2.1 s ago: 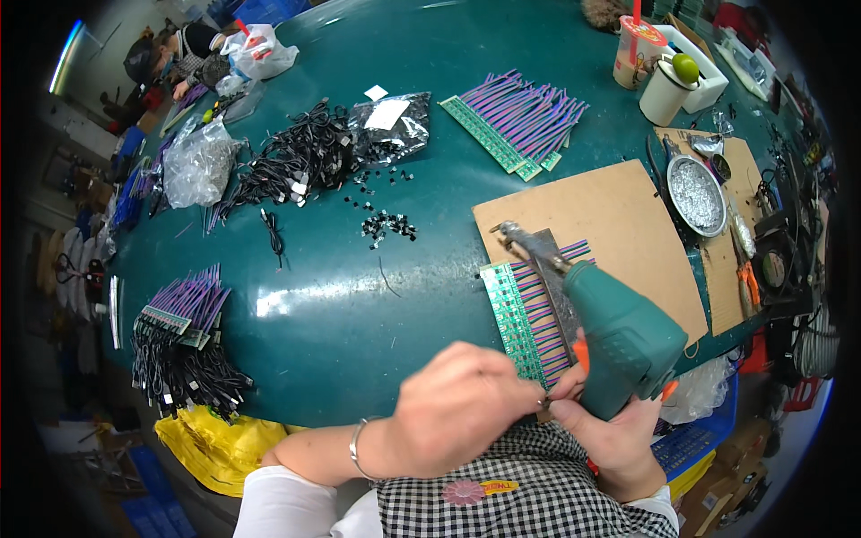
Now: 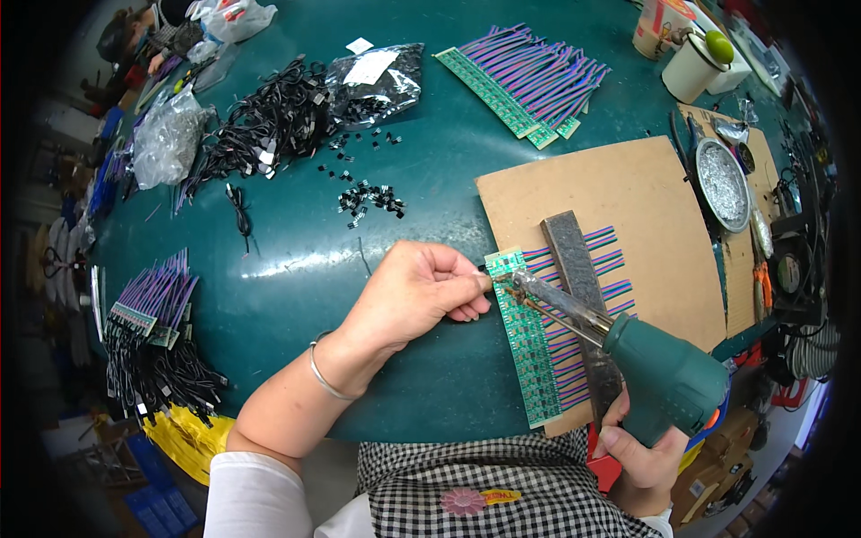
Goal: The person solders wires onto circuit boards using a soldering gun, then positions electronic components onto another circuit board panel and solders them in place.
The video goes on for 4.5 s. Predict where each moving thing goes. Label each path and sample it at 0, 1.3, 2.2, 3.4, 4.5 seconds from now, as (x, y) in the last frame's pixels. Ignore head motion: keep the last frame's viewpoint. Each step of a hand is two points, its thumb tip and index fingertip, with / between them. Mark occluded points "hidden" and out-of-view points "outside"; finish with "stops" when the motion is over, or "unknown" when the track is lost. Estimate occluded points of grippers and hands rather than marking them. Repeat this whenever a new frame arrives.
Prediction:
green soldering gun: (659, 370) (670, 365) (784, 294) (744, 357) (624, 361)
left hand: (484, 279)/(483, 290) (488, 278)/(485, 288) (469, 277)/(469, 282) (407, 281)/(395, 272) (529, 414)/(529, 412)
right hand: (606, 433)/(638, 370) (621, 432)/(649, 370) (753, 324)/(761, 297) (675, 429)/(698, 356) (568, 412)/(590, 377)

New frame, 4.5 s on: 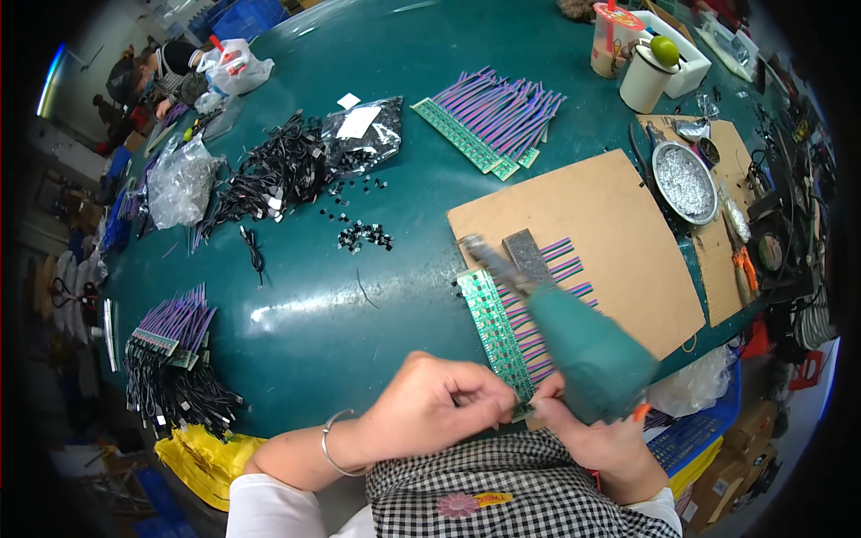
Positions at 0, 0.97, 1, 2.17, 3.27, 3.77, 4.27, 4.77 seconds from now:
green soldering gun: (589, 352) (633, 363) (633, 364) (635, 363) (782, 287) (768, 302) (739, 315) (624, 353)
small black electronic component: (522, 408) (467, 307) (469, 307) (468, 307) (459, 309) hidden hidden hidden
left hand: (502, 404)/(505, 404) (460, 304)/(463, 315) (460, 305)/(463, 315) (463, 303)/(466, 314) (454, 305)/(458, 313) (392, 275)/(395, 276) (391, 245)/(379, 247) (546, 439)/(528, 425)
right hand: (543, 404)/(557, 369) (589, 430)/(606, 372) (587, 431)/(606, 372) (590, 426)/(615, 367) (739, 311)/(740, 277) (733, 346)/(736, 304) (696, 375)/(702, 320) (556, 423)/(599, 354)

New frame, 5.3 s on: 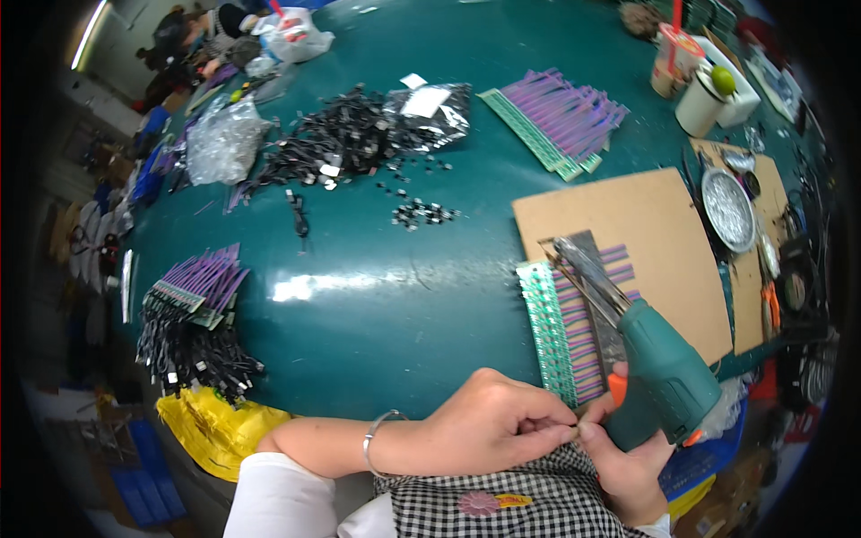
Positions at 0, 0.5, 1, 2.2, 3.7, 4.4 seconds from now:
green soldering gun: (663, 366) (692, 384) (676, 388) (672, 383) (784, 335) (744, 365)
small black electronic component: (577, 429) (521, 310) (525, 310) (527, 309) hidden hidden
left hand: (566, 438)/(570, 424) (519, 310)/(515, 319) (521, 309)/(517, 319) (523, 308)/(520, 317) (409, 246)/(411, 241) (418, 233)/(411, 227)
right hand: (583, 426)/(628, 363) (643, 439)/(675, 379) (630, 441)/(659, 389) (624, 437)/(653, 387) (747, 380)/(753, 338) (697, 422)/(709, 364)

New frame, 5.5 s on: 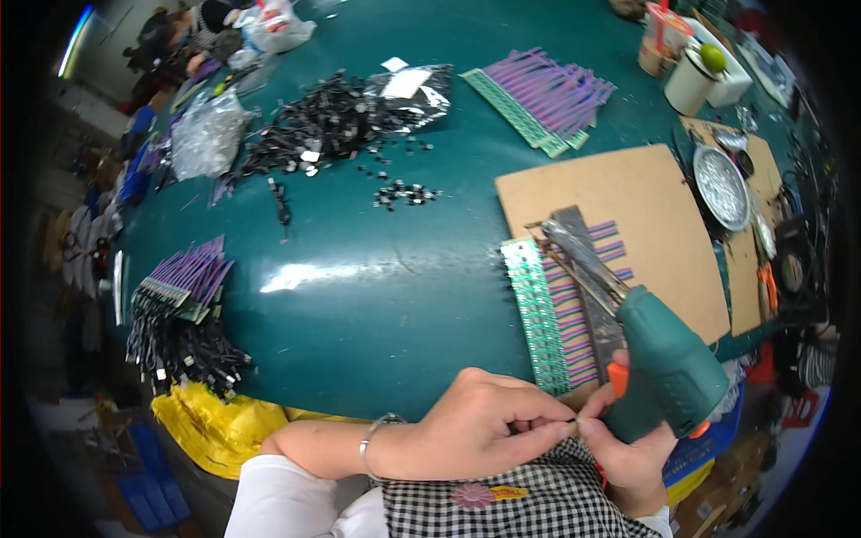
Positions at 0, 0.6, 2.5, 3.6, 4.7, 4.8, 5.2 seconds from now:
green soldering gun: (666, 356) (692, 380) (679, 390) (785, 325) (716, 338) (685, 330) (693, 335)
small black electronic component: (576, 424) (514, 300) (516, 301) hidden hidden hidden hidden
left hand: (562, 433)/(568, 420) (510, 299)/(506, 308) (512, 300)/(509, 309) (358, 218)/(361, 220) (462, 266)/(474, 263) (551, 357)/(563, 342) (595, 425)/(604, 413)
right hand: (581, 424)/(635, 350) (642, 434)/(666, 376) (629, 441)/(653, 392) (746, 361)/(753, 324) (652, 407)/(668, 349) (613, 401)/(627, 363) (610, 407)/(639, 350)

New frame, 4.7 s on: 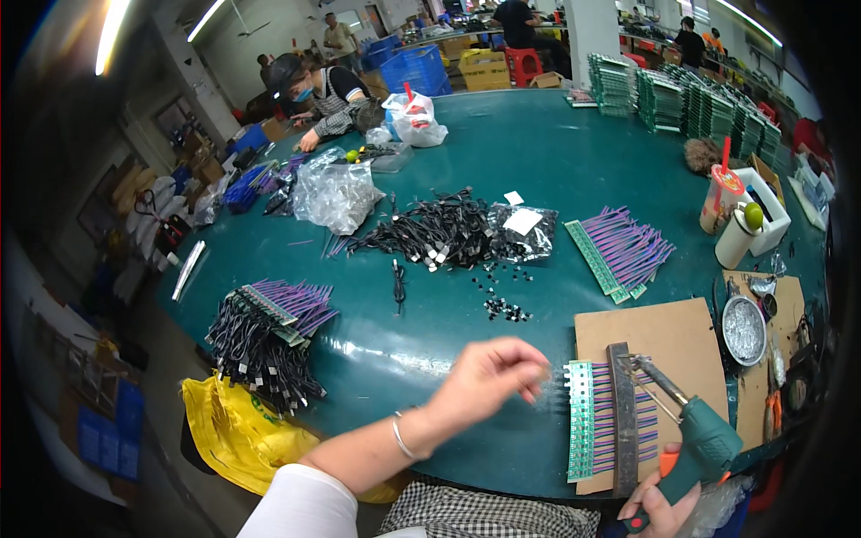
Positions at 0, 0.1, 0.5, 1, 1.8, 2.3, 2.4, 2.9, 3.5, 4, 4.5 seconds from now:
green soldering gun: (706, 437) (682, 429) (688, 432) (661, 467) (665, 500) (659, 495) (660, 496) (664, 495) (741, 459) (780, 397) (767, 413)
left hand: (539, 369)/(547, 369) (586, 438)/(596, 429) (606, 490)/(614, 481) (568, 470)/(570, 471) (562, 413)/(557, 420) (562, 413)/(557, 419) (563, 413)/(558, 419) (563, 413)/(558, 420) (563, 412)/(559, 419) (570, 411)/(565, 417) (491, 321)/(492, 314)
right hand: (651, 484)/(670, 447) (622, 476)/(637, 453) (619, 480)/(648, 446) (600, 500)/(641, 460) (614, 529)/(646, 496) (607, 526)/(630, 504) (608, 527)/(629, 506) (612, 526)/(633, 505) (696, 498)/(712, 461) (754, 414)/(762, 397) (735, 439)/(748, 415)

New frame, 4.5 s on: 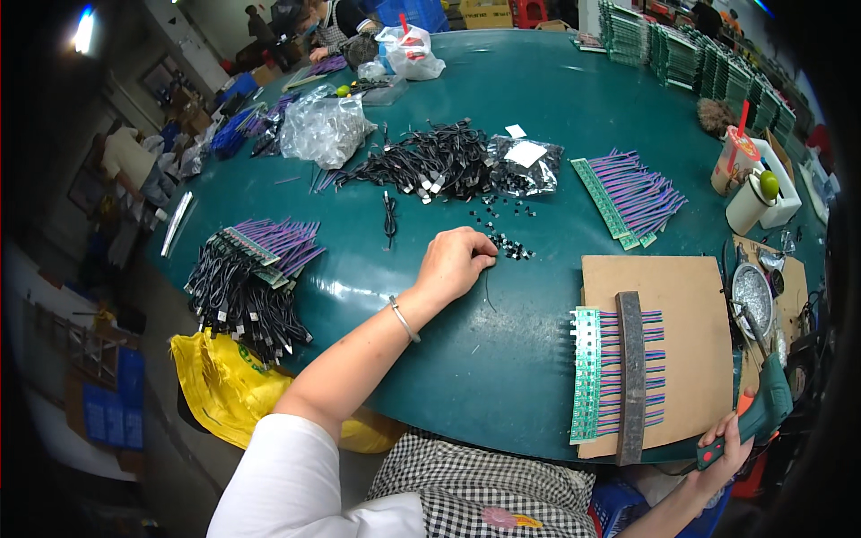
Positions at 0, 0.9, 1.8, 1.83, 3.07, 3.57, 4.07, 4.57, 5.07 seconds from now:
green soldering gun: (771, 394) (696, 376) (695, 464) (693, 463) (678, 468) (673, 474) (762, 436) (784, 401) (763, 422)
left hand: (489, 258)/(490, 250) (617, 453)/(630, 442) (562, 380)/(561, 387) (562, 377)/(560, 385) (566, 374)/(561, 383) unknown
right hand: (739, 415)/(751, 391) (630, 423)/(666, 397) (638, 490)/(673, 451) (638, 494)/(672, 455) (624, 498)/(644, 475) (620, 504)/(641, 478) (717, 473)/(734, 430) (753, 414)/(760, 396) (726, 450)/(739, 420)

